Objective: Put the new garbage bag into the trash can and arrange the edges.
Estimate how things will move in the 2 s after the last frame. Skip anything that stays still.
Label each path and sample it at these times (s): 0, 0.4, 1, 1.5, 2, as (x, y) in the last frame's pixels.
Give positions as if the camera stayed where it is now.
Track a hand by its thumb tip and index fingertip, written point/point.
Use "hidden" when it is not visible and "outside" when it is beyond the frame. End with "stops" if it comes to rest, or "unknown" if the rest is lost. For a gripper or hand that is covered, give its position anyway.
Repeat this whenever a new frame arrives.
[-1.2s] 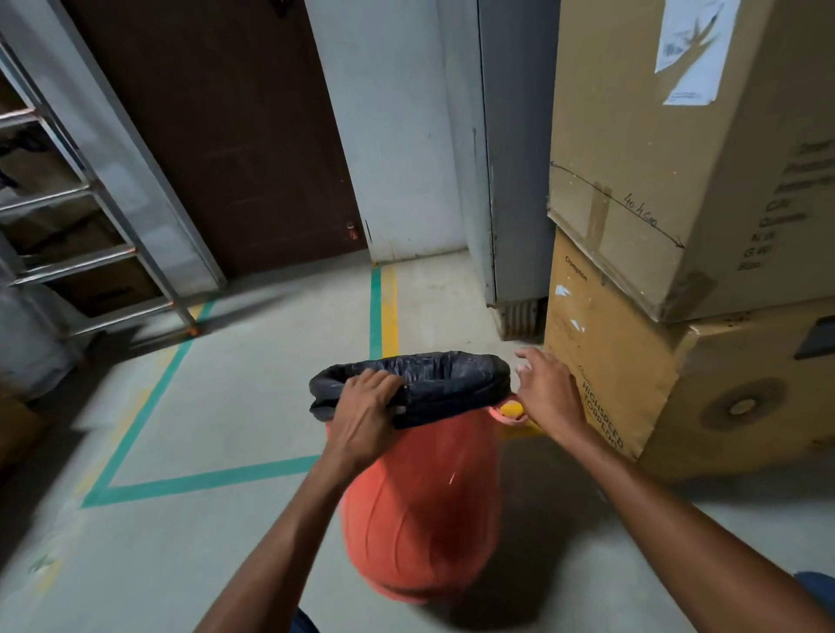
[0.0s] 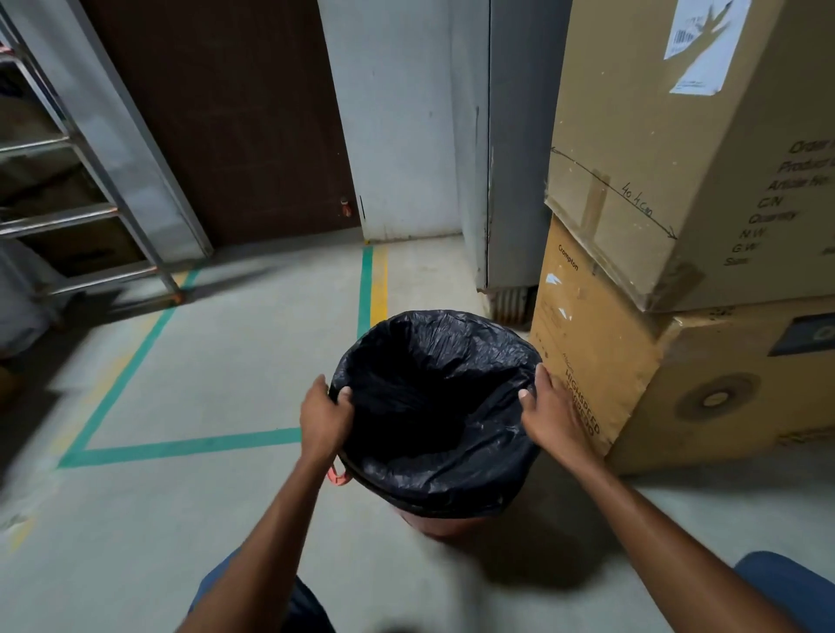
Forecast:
red plastic trash can: (441, 476) (437, 477) (450, 459) (446, 446) (446, 402)
black garbage bag: (437, 410) (438, 410) (448, 389) (445, 389) (445, 377)
left hand: (346, 393)/(338, 394) (350, 399)/(351, 402) (361, 394)/(366, 387) (401, 392)/(357, 384) (403, 388)/(361, 381)
right hand: (523, 387)/(544, 363) (529, 405)/(549, 368) (540, 378)/(549, 343) (522, 400)/(538, 359) (515, 400)/(532, 367)

